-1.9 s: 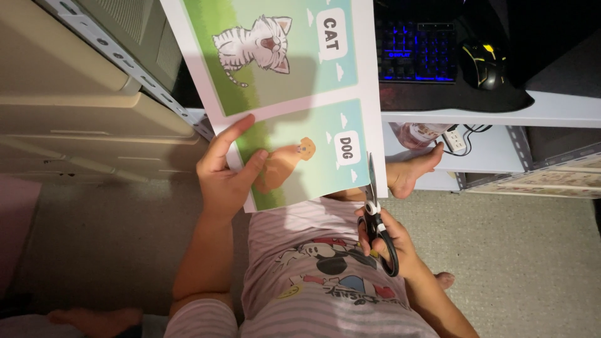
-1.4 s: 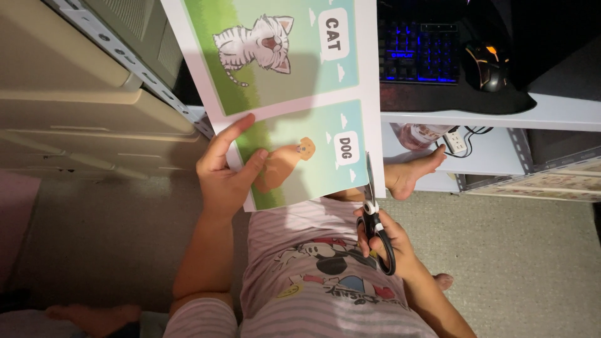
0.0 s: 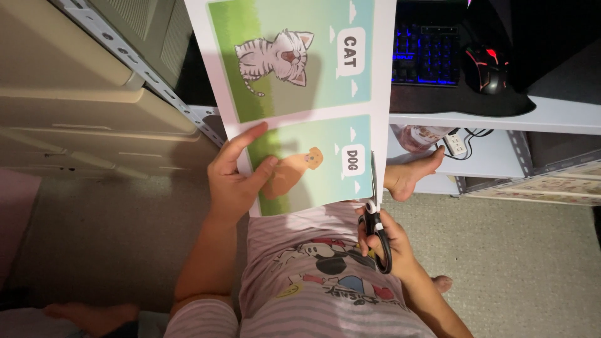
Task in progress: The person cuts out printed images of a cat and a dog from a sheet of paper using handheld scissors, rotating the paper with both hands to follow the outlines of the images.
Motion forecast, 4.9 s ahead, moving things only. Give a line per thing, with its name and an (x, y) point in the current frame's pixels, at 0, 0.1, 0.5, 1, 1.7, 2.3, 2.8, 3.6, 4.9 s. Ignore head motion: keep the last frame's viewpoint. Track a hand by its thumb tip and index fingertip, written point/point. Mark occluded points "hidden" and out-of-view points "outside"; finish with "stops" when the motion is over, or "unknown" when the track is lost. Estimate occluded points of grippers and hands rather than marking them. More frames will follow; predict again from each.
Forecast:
printed cat and dog paper sheet: (300, 111) (301, 111) (300, 110) (305, 116) (316, 123) (322, 129) (323, 128) (327, 130) (370, 117)
black-handled scissors: (373, 211) (372, 211) (373, 210) (374, 209) (381, 209) (384, 207) (383, 208) (386, 206) (463, 172)
left hand: (274, 157)/(259, 127) (273, 157)/(258, 126) (274, 159)/(259, 128) (277, 163)/(263, 132) (284, 168)/(272, 135) (288, 175)/(280, 142) (287, 173)/(279, 142) (289, 175)/(282, 142) (327, 162)/(270, 123)
right hand: (369, 241)/(358, 213) (368, 239)/(358, 212) (366, 238)/(357, 212) (365, 236)/(358, 211) (366, 228)/(359, 205) (369, 224)/(359, 210) (367, 226)/(360, 211) (371, 224)/(363, 210) (422, 158)/(442, 166)

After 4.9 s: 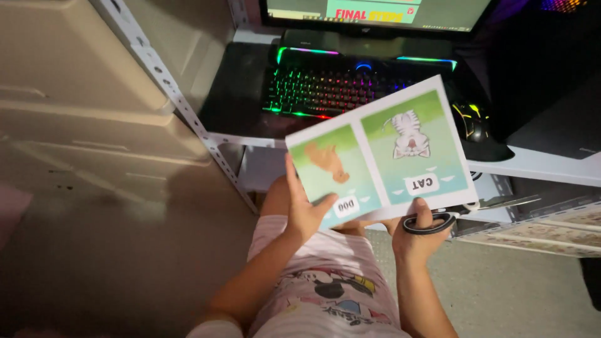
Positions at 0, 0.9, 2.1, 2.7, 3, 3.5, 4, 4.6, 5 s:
printed cat and dog paper sheet: (374, 158) (389, 137) (371, 138) (368, 141) (367, 140) (369, 142) (370, 141) (372, 138) (377, 143)
black-handled scissors: (458, 212) (379, 241) (395, 223) stops
left hand: (333, 196)/(283, 157) (328, 184)/(324, 160) (336, 210)/(315, 198) (336, 216)/(314, 201) (336, 216)/(313, 200) (337, 218)/(315, 202) (339, 219)/(316, 202) (337, 216)/(314, 196) (342, 209)/(321, 183)
right hand: (420, 197)/(438, 206) (385, 274)/(357, 239) (393, 260)/(367, 224) (393, 258)/(368, 223) (392, 258)/(368, 225) (391, 258)/(370, 209) (393, 256)/(368, 217) (393, 256)/(372, 227) (392, 256)/(372, 221)

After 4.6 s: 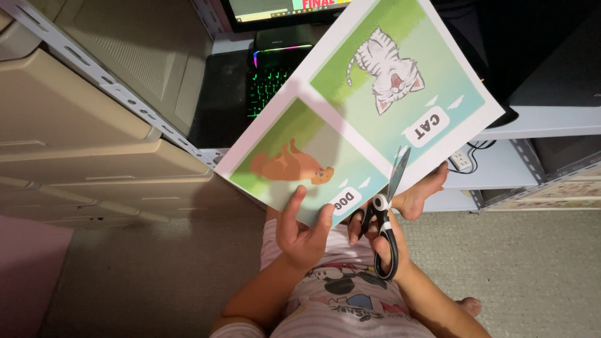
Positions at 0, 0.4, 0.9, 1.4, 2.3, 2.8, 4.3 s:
printed cat and dog paper sheet: (348, 125) (351, 130) (387, 150) (356, 146) (378, 138) (383, 137) (388, 140)
black-handled scissors: (381, 207) (382, 208) (392, 216) (366, 207) (389, 217) (389, 219) (385, 225)
left hand: (327, 209)/(300, 193) (327, 202)/(301, 180) (336, 181)/(317, 148) (320, 175)/(308, 142) (329, 191)/(325, 170) (324, 192)/(315, 162) (321, 184)/(315, 151)
right hand: (380, 243)/(360, 215) (380, 243)/(360, 209) (377, 248)/(372, 200) (364, 217)/(352, 211) (389, 248)/(365, 217) (390, 250)/(365, 220) (385, 255)/(365, 228)

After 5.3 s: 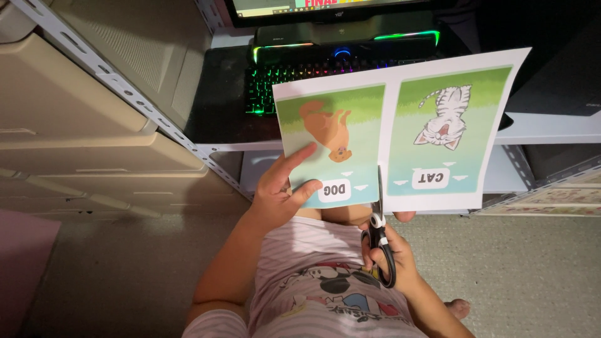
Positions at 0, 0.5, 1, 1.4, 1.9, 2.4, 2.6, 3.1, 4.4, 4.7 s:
printed cat and dog paper sheet: (384, 141) (386, 146) (384, 147) (377, 148) (384, 176) (380, 166) (379, 165) (369, 158) (358, 172) (360, 172)
left hand: (317, 183)/(312, 150) (321, 189)/(317, 154) (320, 190)/(316, 155) (321, 191)/(314, 151) (324, 200)/(324, 168) (322, 196)/(327, 159) (322, 197)/(326, 160) (320, 191)/(324, 155) (324, 205)/(326, 169) (324, 204)/(327, 169)
right hand: (373, 253)/(361, 228) (375, 248)/(361, 224) (371, 246)/(362, 223) (365, 249)/(361, 223) (365, 255)/(359, 230) (367, 249)/(361, 213) (366, 248)/(357, 224) stops

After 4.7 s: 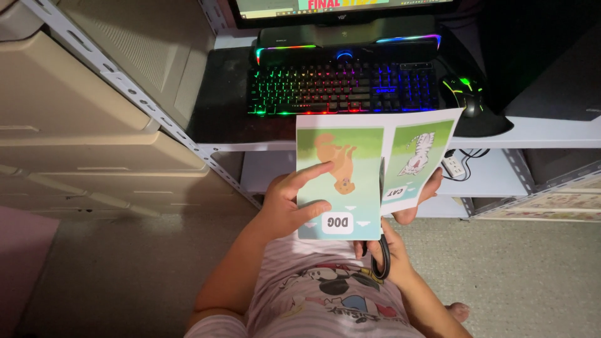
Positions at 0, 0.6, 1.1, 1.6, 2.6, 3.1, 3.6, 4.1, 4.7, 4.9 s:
printed cat and dog paper sheet: (362, 172) (362, 172) (367, 179) (361, 183) (361, 193) (364, 183) (349, 160) (332, 159) (338, 172) (339, 172)
black-handled scissors: (382, 226) (382, 226) (387, 224) (388, 222) (391, 215) (393, 206) (377, 206) (374, 212) (394, 205) (394, 205)
left hand: (327, 203)/(330, 168) (328, 204)/(330, 168) (329, 212)/(335, 176) (329, 214)/(335, 177) (336, 224)/(341, 183) (328, 227)/(300, 160) (309, 195)/(304, 177) (304, 192)/(296, 169) (312, 205)/(297, 174) (311, 206)/(297, 176)
right hand: (372, 242)/(357, 226) (368, 239)/(359, 223) (371, 239)/(366, 217) (369, 240)/(365, 218) (379, 231)/(374, 207) (374, 220)/(375, 198) (361, 224)/(362, 202) (365, 240)/(358, 209) (391, 236)/(372, 200) (392, 235)/(374, 199)

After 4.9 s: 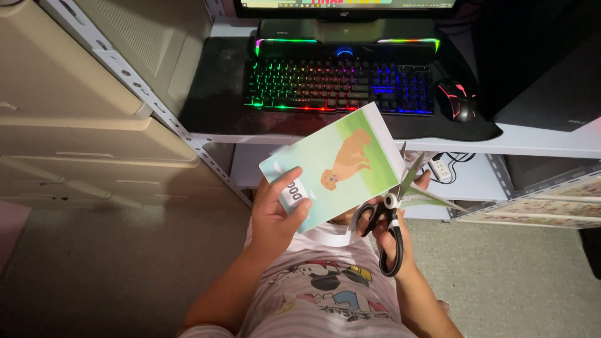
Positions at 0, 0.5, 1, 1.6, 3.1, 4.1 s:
black-handled scissors: (391, 204) (390, 204) (391, 204) (389, 207) (383, 217) (381, 217)
left hand: (308, 201)/(297, 170) (311, 203)/(300, 172) (313, 205)/(302, 175) (305, 205)/(294, 175) (295, 186)/(293, 154) (294, 185)/(293, 155)
right hand: (388, 233)/(370, 197) (386, 235)/(370, 199) (387, 234)/(373, 200) (388, 235)/(368, 201) (387, 247)/(363, 222) (382, 244)/(362, 224)

